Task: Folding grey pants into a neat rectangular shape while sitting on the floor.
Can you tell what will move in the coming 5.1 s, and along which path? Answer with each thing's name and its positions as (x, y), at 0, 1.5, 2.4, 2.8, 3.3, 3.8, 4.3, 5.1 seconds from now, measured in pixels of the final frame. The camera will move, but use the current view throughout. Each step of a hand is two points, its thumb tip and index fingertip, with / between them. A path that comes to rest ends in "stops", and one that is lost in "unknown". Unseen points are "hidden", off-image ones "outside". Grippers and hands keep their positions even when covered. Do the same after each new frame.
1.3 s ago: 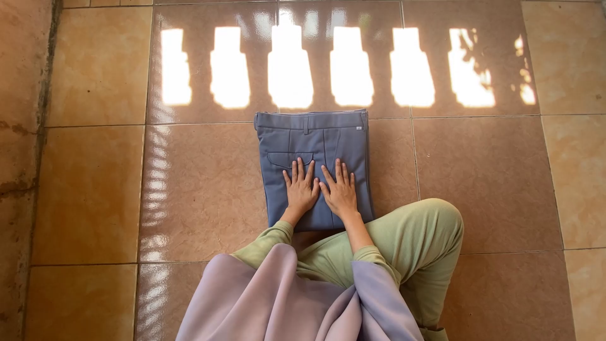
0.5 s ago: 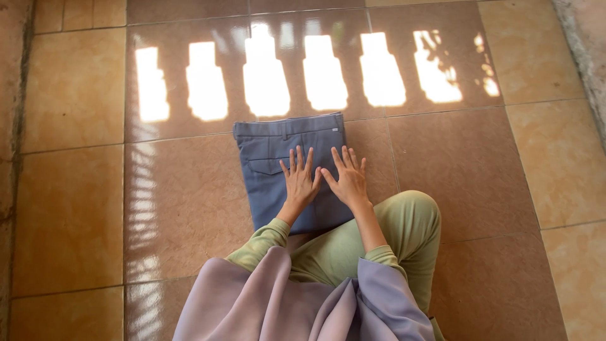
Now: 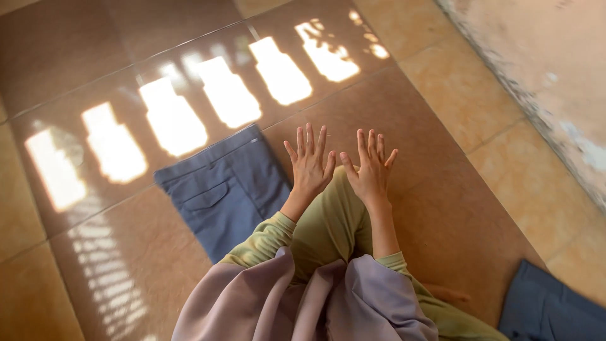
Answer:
grey pants: hidden outside outside outside outside outside outside (565, 281)
left hand: (333, 153)/(324, 127) outside outside outside outside outside outside (470, 276)/(473, 247)
right hand: (342, 156)/(360, 132) outside outside outside outside outside outside (561, 313)/(557, 308)

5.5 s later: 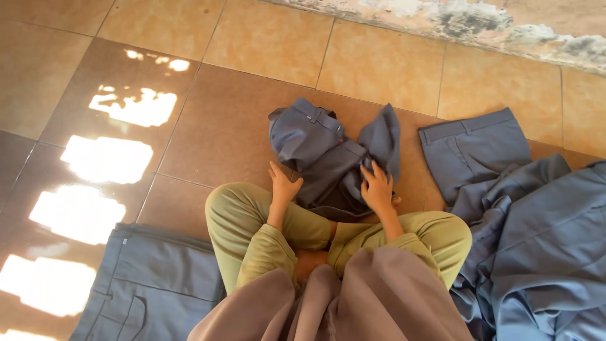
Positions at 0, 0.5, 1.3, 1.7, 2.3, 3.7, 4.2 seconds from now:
grey pants: (333, 161) (329, 160) (351, 160) (351, 161) (351, 162) (350, 165) (342, 154)
left hand: (302, 179)/(271, 162) (301, 164)/(298, 159) (300, 179)/(301, 164) (317, 178)/(315, 168) (304, 185)/(304, 162) (276, 154)/(276, 158) (310, 140)/(299, 122)
right hand: (365, 182)/(361, 168) (329, 189)/(333, 193) (380, 168)/(381, 162) (349, 183)/(359, 162) (361, 175)/(369, 159) (373, 164)/(375, 162) (324, 153)/(324, 128)

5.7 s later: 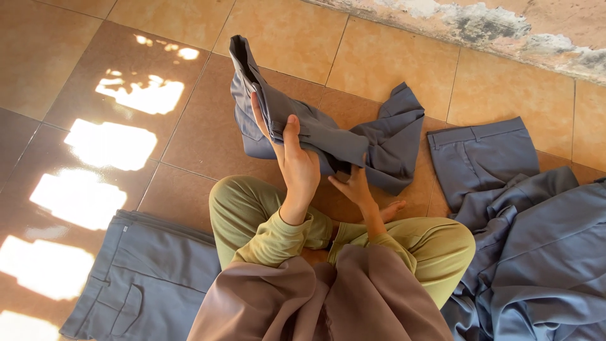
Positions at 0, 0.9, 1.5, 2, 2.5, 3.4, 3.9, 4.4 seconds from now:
grey pants: (327, 140) (327, 142) (350, 138) (349, 139) (346, 130) (299, 122) (299, 123) (305, 124)
left hand: (284, 119)/(240, 103) (257, 109)/(229, 91) (247, 134)/(224, 134) (328, 203)/(328, 173) (308, 138)/(316, 124) (269, 91)/(279, 67) (233, 84)/(235, 66) (248, 85)/(233, 88)
right hand: (332, 177)/(350, 149) (403, 162)/(405, 159) (404, 171)/(401, 171) (399, 167)/(397, 165) (401, 160)/(402, 156) (411, 176)/(415, 171) (440, 171)/(447, 164) (457, 161)/(455, 156)

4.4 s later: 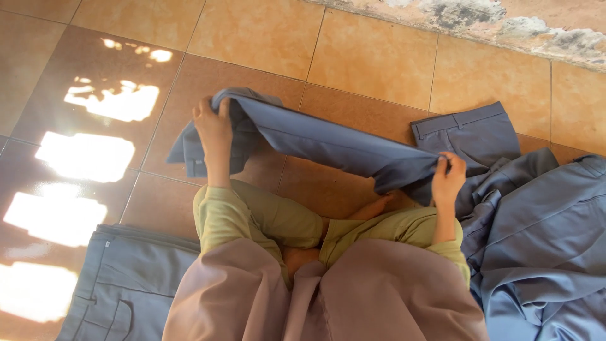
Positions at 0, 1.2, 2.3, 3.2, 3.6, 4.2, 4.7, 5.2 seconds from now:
grey pants: (289, 131) (314, 135) (273, 131) (296, 134) (295, 130) (283, 128) (275, 125) (268, 123)
left hand: (228, 96)/(212, 99) (313, 181)/(313, 146) (265, 170)/(260, 142) (304, 174)/(295, 155) (300, 176)/(292, 154) (323, 168)/(324, 170) (324, 180)/(319, 167) (281, 145)/(282, 133)
right hand: (442, 159)/(440, 155) (396, 184)/(403, 166) (390, 181)/(407, 171) (464, 165)/(462, 160) (463, 152)/(463, 153) (360, 168)/(362, 160) (327, 190)/(321, 186) (360, 169)/(367, 157)

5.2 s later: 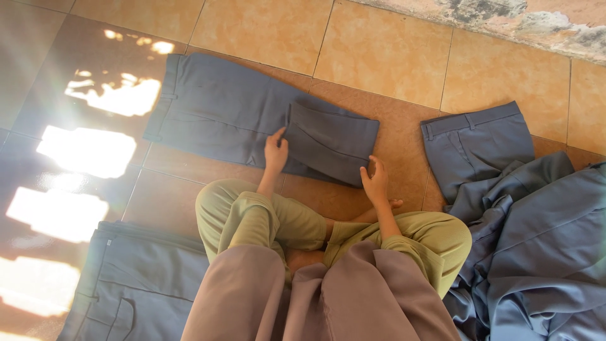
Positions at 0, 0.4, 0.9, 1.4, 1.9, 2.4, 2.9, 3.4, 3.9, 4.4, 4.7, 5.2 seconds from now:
grey pants: (270, 119) (263, 119) (263, 120) (274, 124) (297, 127) (362, 144) (333, 139) (322, 140) (321, 137) (311, 135) (310, 135) (316, 132)
left hand: (283, 142)/(284, 130) (267, 144)/(247, 137) (277, 155)/(265, 141) (287, 147)/(266, 139) (288, 154)/(285, 150) (298, 160)/(297, 153) (317, 163)/(316, 161) (320, 170)/(317, 168) (299, 151)/(297, 142) (259, 136)/(240, 132) (311, 180)/(301, 156) (290, 161)/(289, 137)
right hand: (362, 167)/(370, 155) (346, 172)/(348, 165) (348, 173)/(349, 167) (369, 168)/(379, 164) (403, 160)/(408, 147) (476, 170)/(483, 152) (354, 169)/(352, 160) (316, 185)/(315, 182) (366, 166)/(375, 158) (355, 176)/(359, 160) (353, 194)/(344, 169) (329, 187)/(333, 194)

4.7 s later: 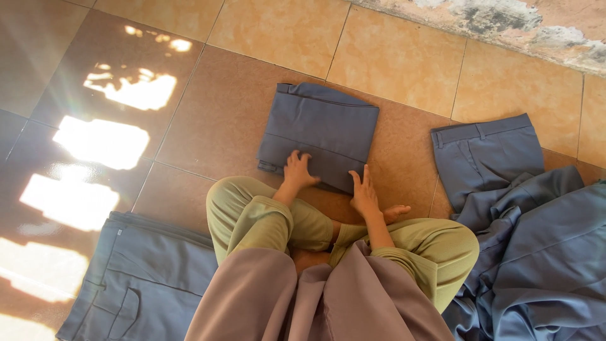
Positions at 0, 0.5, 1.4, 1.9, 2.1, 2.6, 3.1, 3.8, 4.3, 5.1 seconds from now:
grey pants: (319, 136) (326, 133) (343, 136) (348, 139) (346, 141) (345, 144) (345, 141) (343, 142) (341, 146) (342, 149)
left hand: (318, 181)/(309, 157) (299, 162)/(299, 137) (307, 166)/(308, 165) (301, 162)/(288, 147) (303, 168)/(293, 157) (309, 166)/(301, 157) (306, 169)/(295, 156) (315, 168)/(297, 153) (311, 168)/(296, 170) (322, 179)/(314, 149)
right hand: (360, 197)/(352, 172) (336, 189)/(340, 196) (339, 184)/(341, 187) (358, 186)/(372, 184) (366, 183)/(374, 171) (367, 178)/(372, 178) (365, 177)/(370, 174) (360, 178)/(364, 175) (362, 180)/(368, 179) (367, 182)/(386, 176)

